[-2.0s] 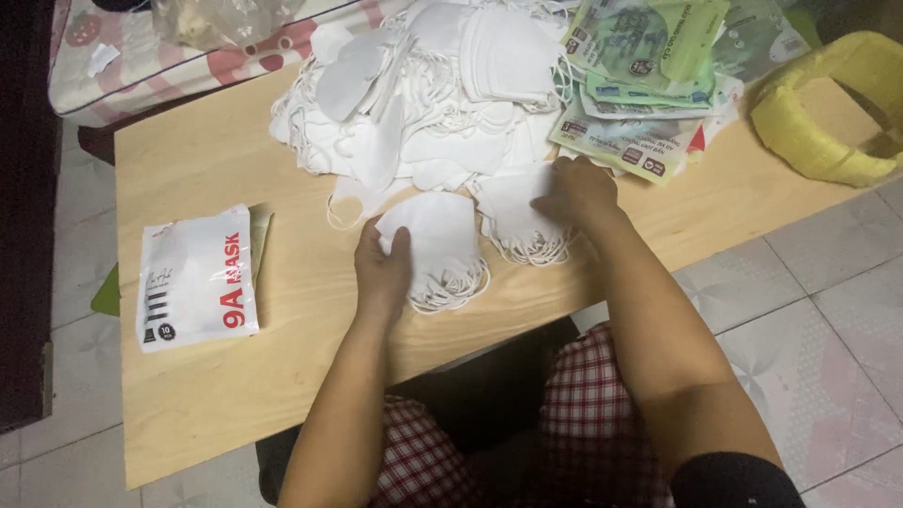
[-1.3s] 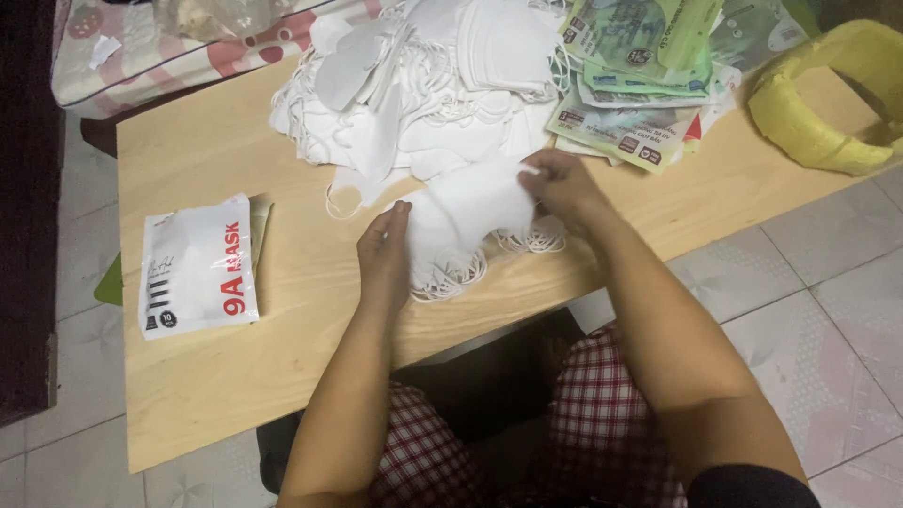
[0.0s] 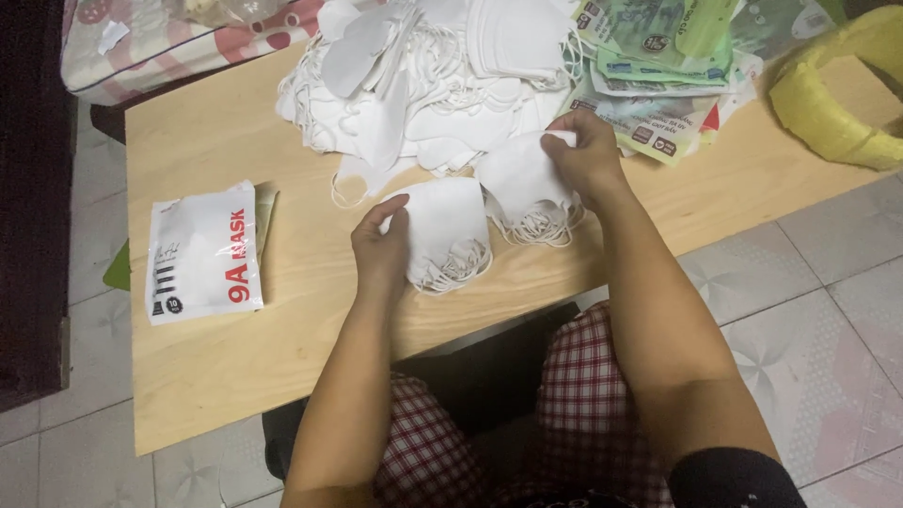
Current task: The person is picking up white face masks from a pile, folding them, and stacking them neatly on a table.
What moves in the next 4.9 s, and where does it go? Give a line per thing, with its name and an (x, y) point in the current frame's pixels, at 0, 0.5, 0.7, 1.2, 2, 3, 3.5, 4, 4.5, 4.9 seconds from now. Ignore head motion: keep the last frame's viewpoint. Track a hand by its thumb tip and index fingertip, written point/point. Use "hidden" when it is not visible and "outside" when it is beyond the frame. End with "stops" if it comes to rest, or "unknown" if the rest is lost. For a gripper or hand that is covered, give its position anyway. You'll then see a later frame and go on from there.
white folded face mask: (525, 174) (454, 208) hidden hidden hidden hidden hidden hidden hidden hidden
white folded face mask: hidden hidden hidden (522, 182) (508, 164) (462, 186) hidden hidden hidden hidden
white folded face mask: hidden hidden hidden hidden hidden hidden hidden (523, 175) (510, 155) (451, 196)
left hand: (406, 213)/(410, 198) (411, 200)/(413, 201) (401, 206)/(404, 202) (401, 210)/(403, 208) (396, 195)/(402, 190) (399, 193)/(415, 193) (400, 198)/(412, 196) (393, 194)/(405, 191) (398, 197)/(406, 196) (405, 188)/(418, 186)
right hand: (549, 138)/(551, 130) (476, 175)/(479, 165) (471, 170)/(476, 157) (549, 174)/(559, 158) (536, 122)/(534, 122) (486, 148)/(483, 150) (475, 166)/(476, 158) (549, 158)/(560, 145) (536, 122)/(536, 118) (475, 160)/(472, 156)

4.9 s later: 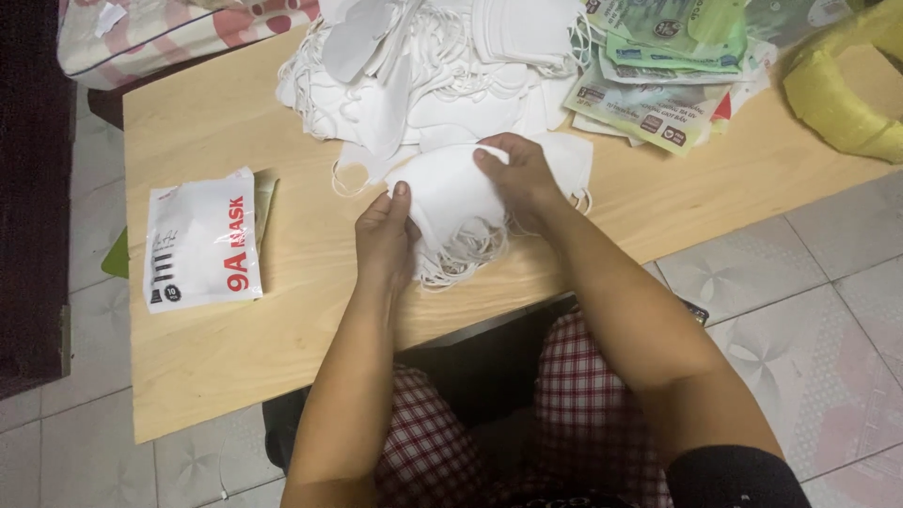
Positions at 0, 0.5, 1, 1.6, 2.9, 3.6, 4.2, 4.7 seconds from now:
stack of white face masks: (451, 226) (406, 207) (397, 210) (399, 218) (420, 216) (428, 228) stops
left hand: (405, 181)/(418, 180) (379, 183)/(385, 163) (356, 186)/(371, 171) (366, 188)/(376, 179) (388, 206)/(389, 188) (382, 197)/(377, 179) (389, 203)/(352, 164) (390, 202)/(394, 189)
right hand: (477, 153)/(474, 149) (429, 147)/(425, 133) (433, 173)/(420, 166) (435, 187)/(421, 172) (512, 160)/(524, 150) (476, 144)/(470, 144) (506, 146)/(506, 133) (547, 156)/(558, 148)

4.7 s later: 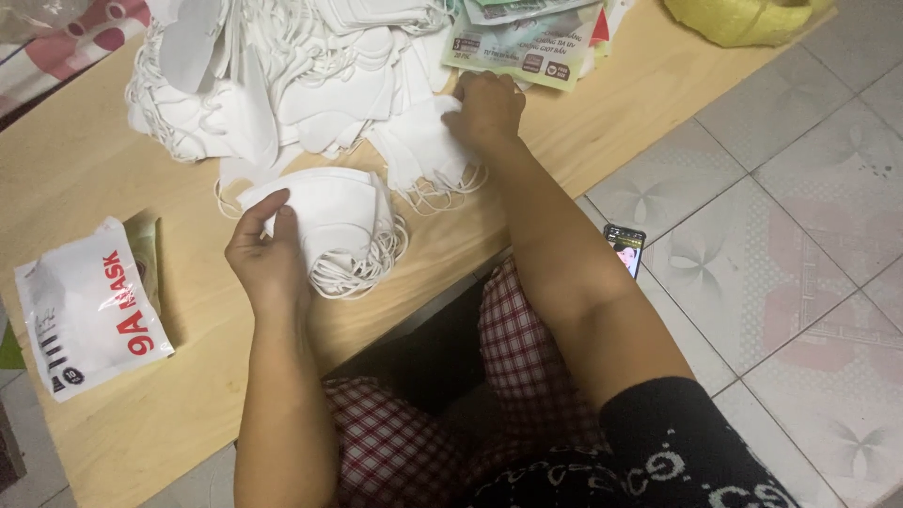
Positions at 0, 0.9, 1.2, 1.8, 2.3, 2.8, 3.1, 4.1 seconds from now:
stack of white face masks: (330, 223) (304, 220) (308, 219) (335, 220) (331, 228) (348, 231) (346, 222) (344, 211)
small stack of white face masks: (423, 145) (423, 145) (423, 145) (423, 145) (423, 145) (423, 145) (411, 154) (402, 129)
white folded face mask: hidden hidden hidden (419, 142) (379, 140) (330, 211) hidden hidden
left hand: (286, 209)/(286, 194) (283, 206)/(282, 188) (283, 215)/(254, 192) (292, 209)/(295, 196) (271, 200)/(284, 198) (298, 196)/(298, 190) (296, 205)/(297, 194) (279, 199)/(288, 191)
right hand: (449, 115)/(458, 104) (306, 166)/(322, 157) (410, 151)/(410, 121) (454, 122)/(441, 112) (397, 118)/(397, 112) (328, 197)/(325, 177) (421, 139)/(426, 117) (433, 99)/(429, 72)

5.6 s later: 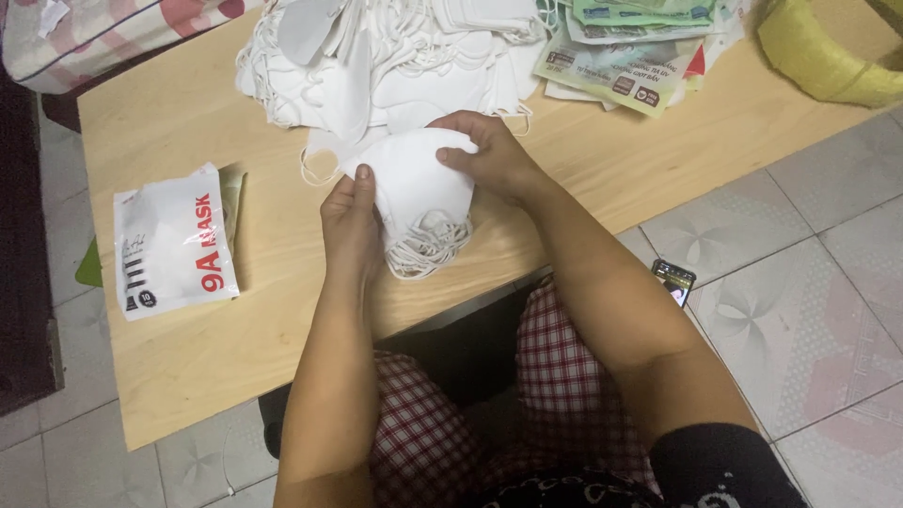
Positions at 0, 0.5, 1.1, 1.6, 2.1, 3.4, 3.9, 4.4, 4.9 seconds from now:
stack of white face masks: (420, 219) (409, 208) (418, 220) (415, 221) (504, 124) (521, 133) stops
small stack of white face masks: (423, 172) (449, 133) (353, 164) (391, 166) (422, 172) (424, 182) (409, 189) (410, 191) (405, 196)
left hand: (366, 163)/(380, 154) (356, 165)/(374, 155) (303, 156)/(318, 143) (300, 171)/(311, 148) (336, 166)/(334, 147) (339, 183)/(340, 167) (366, 183)/(360, 164) (382, 177)/(379, 160) (384, 164)/(388, 159)
right hand: (437, 157)/(425, 129) (478, 110)/(476, 99) (417, 162)/(446, 139) (406, 218)/(421, 152) (513, 126)/(539, 76) (428, 121)/(437, 89) (509, 118)/(542, 94) (530, 115)/(534, 94) (478, 121)/(477, 104)

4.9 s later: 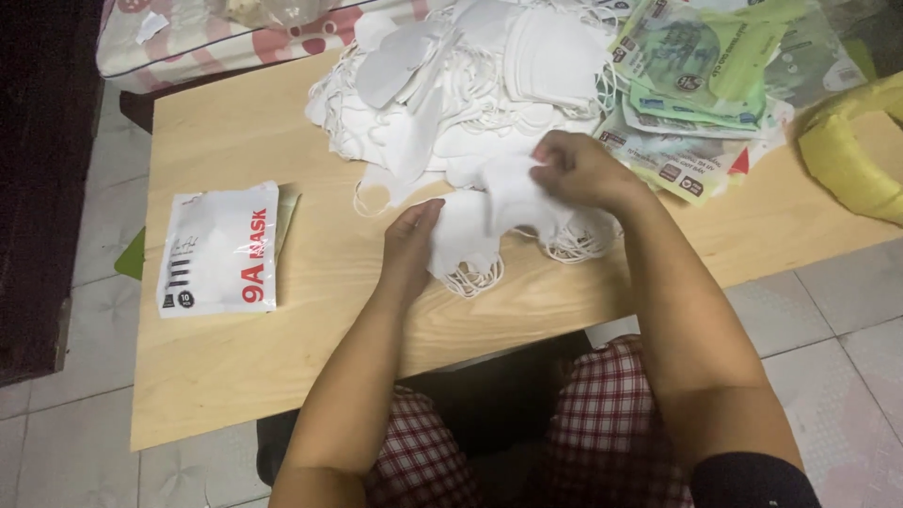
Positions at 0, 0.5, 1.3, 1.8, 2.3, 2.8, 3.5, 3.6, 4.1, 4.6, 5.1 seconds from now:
small stack of white face masks: (463, 240) (471, 242) (474, 239) (474, 254) (471, 238) (475, 243) (476, 242) (475, 243) (465, 242) (471, 250) (474, 238)
white folded face mask: hidden hidden (562, 177) (472, 235) hidden hidden hidden hidden hidden hidden hidden
white folded face mask: hidden hidden hidden hidden hidden hidden hidden (570, 179) (529, 204) (487, 206) (473, 218)
left hand: (438, 204)/(441, 200) (441, 215)/(444, 207) (449, 217)/(455, 201) (456, 215)/(453, 208) (447, 216)/(448, 193) (451, 221)/(457, 206) (451, 222)/(457, 206) (446, 218)/(454, 207) (439, 202)/(447, 204) (437, 200)/(450, 201) (446, 207)/(448, 206)
right hand: (537, 181)/(537, 164) (513, 192)/(511, 163) (582, 162)/(589, 153) (482, 225)/(482, 202) (589, 184)/(596, 160) (588, 184)/(601, 157) (589, 182)/(604, 159) (589, 173)/(606, 154) (545, 181)/(540, 175) (508, 184)/(503, 176) (482, 203)/(481, 193)

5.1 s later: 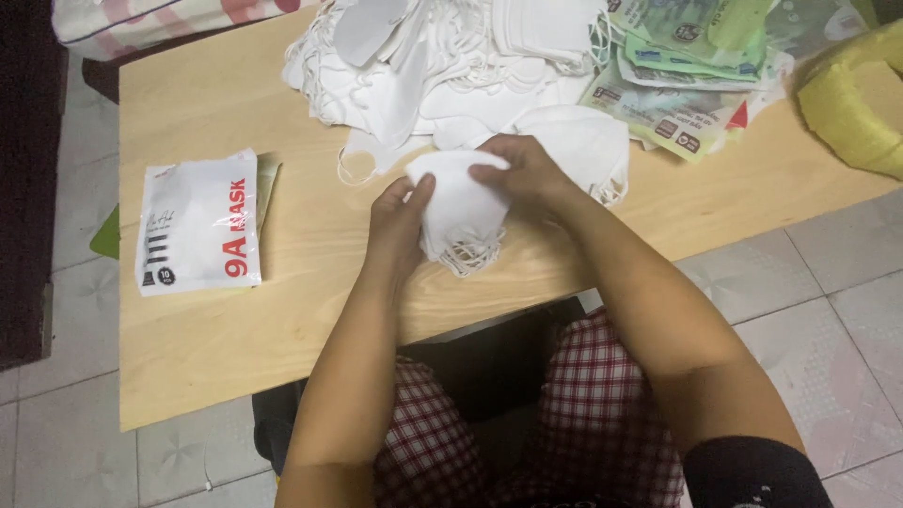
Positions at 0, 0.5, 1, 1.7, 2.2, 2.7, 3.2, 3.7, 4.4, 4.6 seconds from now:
small stack of white face masks: (461, 212) (456, 206) (455, 208) (458, 206) (450, 211) (459, 212) (455, 201) (452, 200) (427, 203) (425, 205)
white folded face mask: hidden (562, 144) (548, 121) hidden hidden hidden hidden hidden hidden hidden
white folded face mask: hidden hidden hidden hidden (540, 136) (458, 192) hidden hidden hidden hidden
left hand: (430, 179)/(433, 178) (423, 185)/(412, 169) (420, 188)/(428, 176) (427, 179)/(422, 174) (414, 183)/(405, 182) (429, 180)/(425, 175) (416, 177)/(411, 170) (423, 170)/(392, 166) (400, 195)/(393, 172) (398, 195)/(391, 172)
right hand: (468, 174)/(467, 163) (577, 148)/(598, 122) (581, 98)/(589, 94) (575, 142)/(591, 114) (556, 122)/(566, 108) (464, 178)/(466, 165) (569, 150)/(594, 118) (577, 151)/(597, 122) (561, 162)/(563, 131) (562, 161)/(554, 139)

